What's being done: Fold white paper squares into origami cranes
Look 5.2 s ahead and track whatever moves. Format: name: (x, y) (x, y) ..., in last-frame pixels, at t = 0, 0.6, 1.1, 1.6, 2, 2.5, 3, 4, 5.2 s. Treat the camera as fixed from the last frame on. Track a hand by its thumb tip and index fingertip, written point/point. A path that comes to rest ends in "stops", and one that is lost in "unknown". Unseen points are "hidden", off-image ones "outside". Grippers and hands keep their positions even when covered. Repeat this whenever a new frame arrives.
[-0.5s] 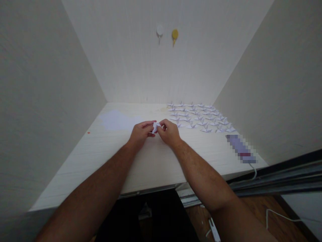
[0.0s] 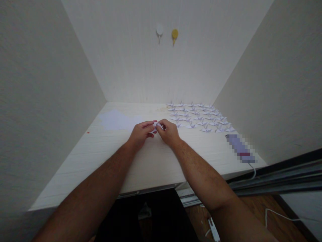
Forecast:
right hand: (157, 126)/(157, 126) (158, 126)/(158, 126) (159, 126)/(160, 126) (161, 126)/(158, 126) (162, 126)/(158, 125) (162, 127)/(159, 126) (164, 125)/(160, 125) (158, 124)/(160, 123) (156, 125)/(158, 126)

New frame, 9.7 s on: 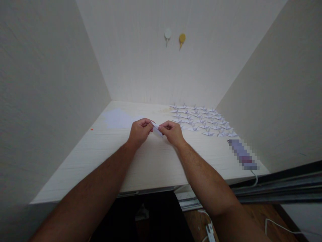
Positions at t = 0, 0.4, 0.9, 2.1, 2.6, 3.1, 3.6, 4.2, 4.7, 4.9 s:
left hand: (155, 124)/(154, 126) (161, 128)/(158, 127) (160, 128)/(157, 129) (160, 130)/(157, 132) (161, 128)/(158, 130) (162, 132)/(160, 130) (163, 129)/(159, 129) (162, 131)/(159, 130) (162, 131)/(159, 129) (161, 128)/(158, 129)
right hand: (158, 128)/(160, 129) (160, 124)/(163, 126) (160, 126)/(162, 128) (160, 126)/(163, 127) (160, 125)/(162, 127) (163, 123)/(163, 126) (160, 125)/(162, 127) (162, 125)/(163, 127) (161, 125)/(163, 125) (163, 122)/(166, 125)

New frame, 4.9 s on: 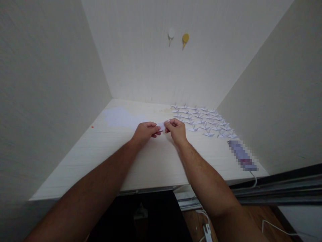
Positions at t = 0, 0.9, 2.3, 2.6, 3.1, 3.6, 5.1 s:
left hand: (162, 128)/(159, 128) (162, 128)/(160, 129) (160, 125)/(157, 124) (158, 125)/(158, 125) (159, 129)/(159, 121) (159, 129)/(158, 125) (161, 127)/(158, 127)
right hand: (164, 122)/(167, 125) (166, 121)/(169, 126) (162, 125)/(166, 125) stops

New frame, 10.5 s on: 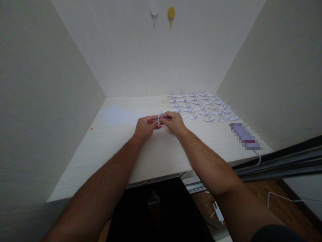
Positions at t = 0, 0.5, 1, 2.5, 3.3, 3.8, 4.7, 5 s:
partly folded white paper crane: (159, 119) (160, 118) (158, 119) (160, 118) (159, 118) (158, 119) (155, 119) (150, 118)
left hand: (163, 122)/(162, 117) (163, 122)/(162, 117) (156, 123)/(160, 116) (161, 118)/(160, 117) (159, 118)/(158, 121) (159, 117)/(156, 115) (160, 123)/(157, 117) (156, 118)/(151, 113)

